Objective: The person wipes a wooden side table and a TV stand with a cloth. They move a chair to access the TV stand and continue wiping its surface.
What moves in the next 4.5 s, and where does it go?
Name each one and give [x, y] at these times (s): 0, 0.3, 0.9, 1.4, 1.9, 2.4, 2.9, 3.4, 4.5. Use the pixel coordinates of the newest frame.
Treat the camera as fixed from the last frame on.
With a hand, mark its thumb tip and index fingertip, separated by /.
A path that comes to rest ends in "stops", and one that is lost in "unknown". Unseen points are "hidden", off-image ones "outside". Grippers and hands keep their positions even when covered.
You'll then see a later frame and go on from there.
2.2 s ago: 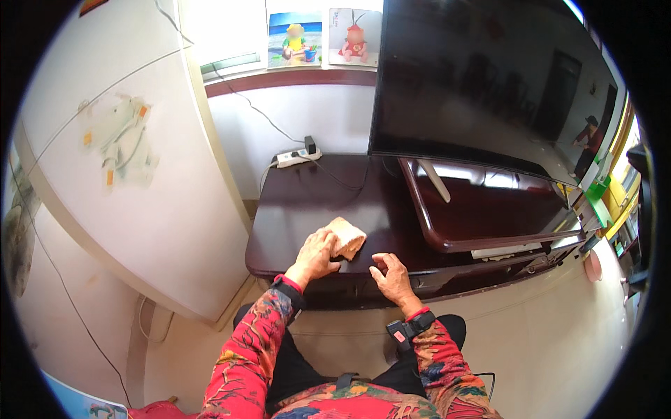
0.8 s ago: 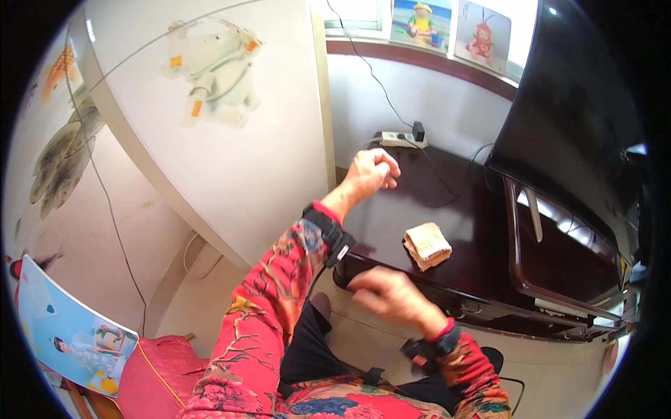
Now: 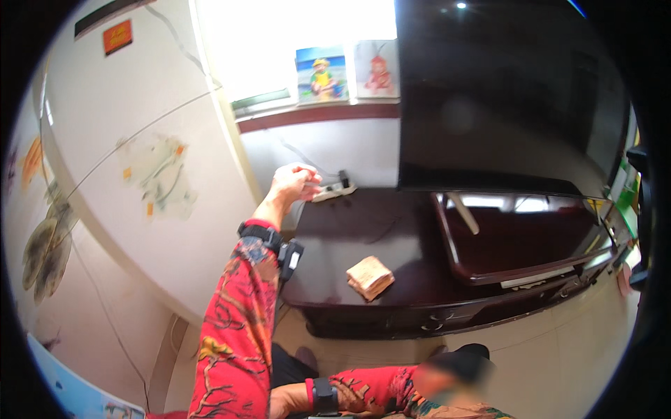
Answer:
folded beige cloth: [370, 278] [370, 278] [370, 278] [370, 278] [370, 278] [370, 278] [370, 278] [370, 278] [453, 282]
left hand: [307, 174]/[315, 172] [324, 184]/[333, 182] [316, 177]/[324, 176] [319, 171]/[327, 169] [327, 186]/[335, 184] [314, 193]/[324, 191] [338, 161]/[347, 158] [314, 229]/[324, 226] [283, 281]/[278, 281]
right hand: [248, 418]/[234, 417] [257, 416]/[247, 415] [268, 387]/[269, 403] [288, 360]/[285, 375] [274, 402]/[278, 413] [284, 381]/[292, 390] [292, 338]/[293, 346] [341, 327]/[339, 326] [444, 288]/[453, 274]

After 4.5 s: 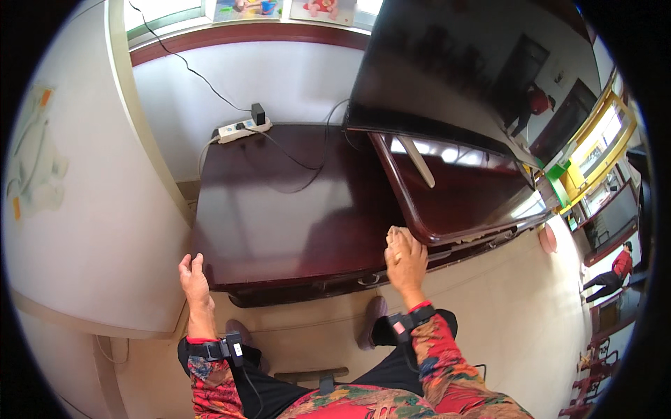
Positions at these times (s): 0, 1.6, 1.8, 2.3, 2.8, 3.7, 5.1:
folded beige cloth: [398, 238] [288, 144] [240, 170] [207, 229] [212, 179] [369, 238] [221, 242]
left hand: [195, 254]/[189, 253] [195, 260]/[199, 257] [194, 262]/[199, 257] [192, 269]/[201, 261] [179, 261]/[195, 259] [183, 248]/[187, 247] [179, 257]/[193, 252]
right hand: [390, 246]/[401, 230] [281, 148]/[283, 141] [237, 179]/[235, 170] [212, 248]/[201, 236] [204, 191]/[203, 183] [358, 249]/[358, 234] [221, 261]/[217, 248]

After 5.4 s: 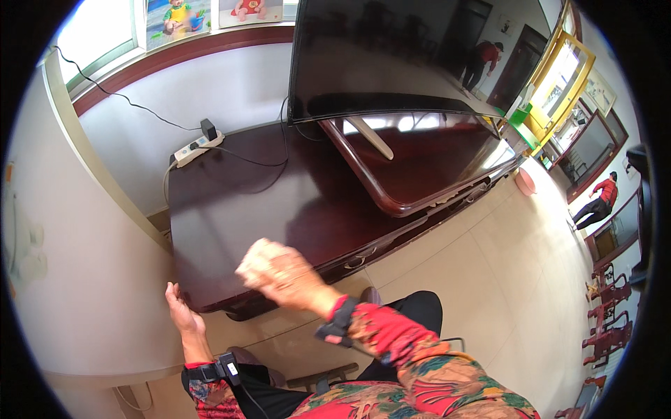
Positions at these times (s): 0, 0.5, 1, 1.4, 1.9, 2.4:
folded beige cloth: [258, 261] [350, 230] [376, 229] [448, 195] [382, 176] [446, 170]
right hand: [259, 282]/[252, 273] [346, 241]/[344, 233] [375, 241]/[372, 231] [447, 209]/[456, 188] [381, 190]/[379, 175] [444, 173]/[442, 165]

